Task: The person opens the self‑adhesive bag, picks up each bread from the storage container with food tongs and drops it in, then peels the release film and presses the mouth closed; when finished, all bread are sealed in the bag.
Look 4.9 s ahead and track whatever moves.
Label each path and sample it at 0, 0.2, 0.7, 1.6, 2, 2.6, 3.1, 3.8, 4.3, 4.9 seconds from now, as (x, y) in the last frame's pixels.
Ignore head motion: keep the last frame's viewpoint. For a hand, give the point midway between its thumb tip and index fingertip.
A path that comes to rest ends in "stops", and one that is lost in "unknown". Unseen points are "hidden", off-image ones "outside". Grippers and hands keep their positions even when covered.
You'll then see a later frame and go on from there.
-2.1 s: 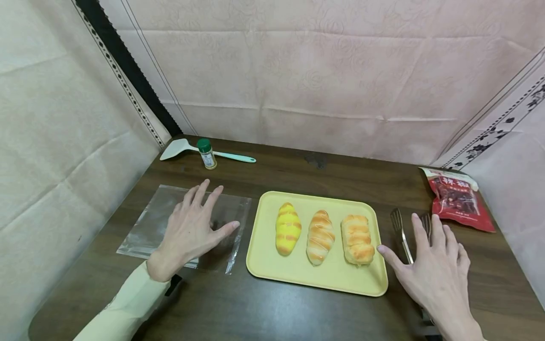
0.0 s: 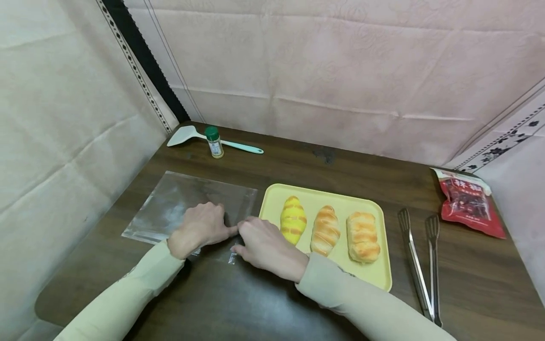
left hand: (227, 227) (224, 227) (221, 227) (218, 222) (215, 220) (219, 218) (215, 218) (206, 223) stops
right hand: (235, 246) (235, 247) (232, 243) (230, 244) (228, 240) (226, 242) (221, 241) (217, 242) (218, 245) (214, 247)

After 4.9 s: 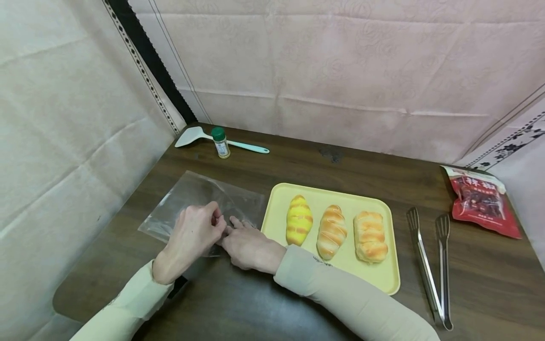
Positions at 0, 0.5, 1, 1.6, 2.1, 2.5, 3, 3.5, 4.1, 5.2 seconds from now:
metal food tongs: (434, 266) (434, 266) (434, 266) (434, 266) (434, 266) (434, 266) (432, 263) (439, 258) (397, 253) (315, 253)
right hand: (221, 246) (225, 244) (246, 231) (319, 237) (409, 254) (443, 261) (435, 266) (448, 268) (404, 268) (327, 270)

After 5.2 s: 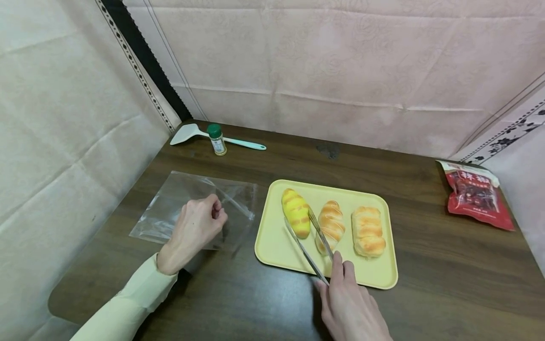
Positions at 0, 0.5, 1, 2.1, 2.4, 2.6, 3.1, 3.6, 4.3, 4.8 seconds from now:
clear plastic bag: (194, 211) (195, 211) (195, 210) (196, 210) (199, 208) (202, 207) (197, 202) (195, 199) (185, 199) (188, 202)
yellow striped bread: (296, 213) (297, 212) (296, 211) (291, 204) (269, 209) (255, 214) (232, 209) (213, 195) (199, 184) (200, 187)
metal food tongs: (316, 250) (317, 242) (319, 238) (319, 233) (299, 233) (287, 238) (261, 229) (242, 214) (228, 205) (227, 209)
left hand: (216, 213) (216, 213) (217, 213) (218, 212) (219, 211) (220, 210) (226, 212) (227, 213) (224, 213) (210, 217)
right hand: (326, 266) (327, 258) (328, 262) (333, 265) (319, 267) (306, 266) (278, 252) (256, 233) (238, 220) (237, 223)

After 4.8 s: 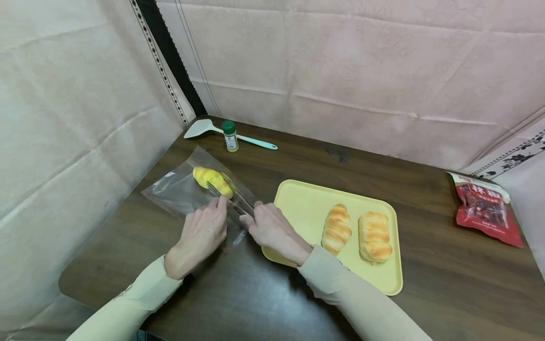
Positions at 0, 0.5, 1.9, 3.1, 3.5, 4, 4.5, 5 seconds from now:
clear plastic bag: (201, 194) (204, 189) (215, 194) stops
orange striped oval bread: (336, 229) (336, 229) (336, 229) (336, 229) (336, 228) (333, 226) (331, 222) (287, 210)
metal food tongs: (239, 203) (235, 195) (296, 236) (356, 282) (357, 277) (357, 274) (357, 271) (324, 255)
left hand: (220, 210) (235, 212) (230, 206) (234, 207) stops
right hand: (246, 218) (246, 212) (306, 262) (365, 312) (365, 309) (367, 309) (366, 301) (337, 287)

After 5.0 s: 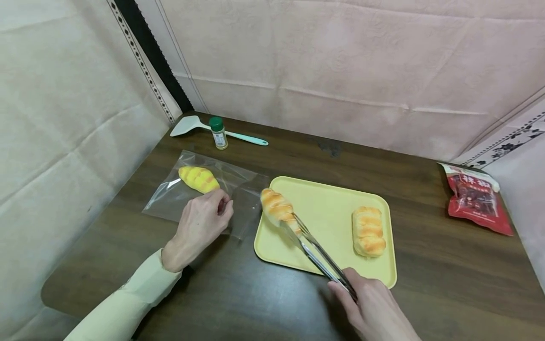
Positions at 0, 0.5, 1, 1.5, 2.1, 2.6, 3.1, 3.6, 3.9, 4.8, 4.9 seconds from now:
orange striped oval bread: (279, 209) (239, 193) (219, 178) (217, 174) (226, 180) stops
metal food tongs: (318, 254) (279, 229) (254, 208) (250, 201) (259, 202) (282, 221) (346, 250) (393, 286) (391, 292) (391, 283) (391, 283)
right hand: (332, 286) (291, 253) (269, 231) (263, 221) (270, 224) (295, 246) (358, 286) (403, 319) (402, 322) (401, 313) (401, 313)

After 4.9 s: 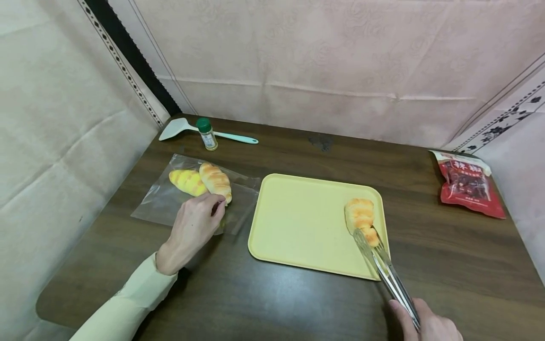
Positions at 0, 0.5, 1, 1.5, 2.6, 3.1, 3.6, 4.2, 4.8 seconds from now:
rectangular golden bread: (361, 222) (329, 205) (263, 198) (229, 202) (187, 199) (172, 203) (177, 206) stops
metal food tongs: (387, 275) (363, 252) (306, 230) (273, 221) (243, 208) (234, 210) (251, 210) (329, 229) (411, 239)
right hand: (399, 304) (378, 282) (331, 258) (300, 242) (259, 219) (243, 219) (277, 222) (349, 252) (424, 260)

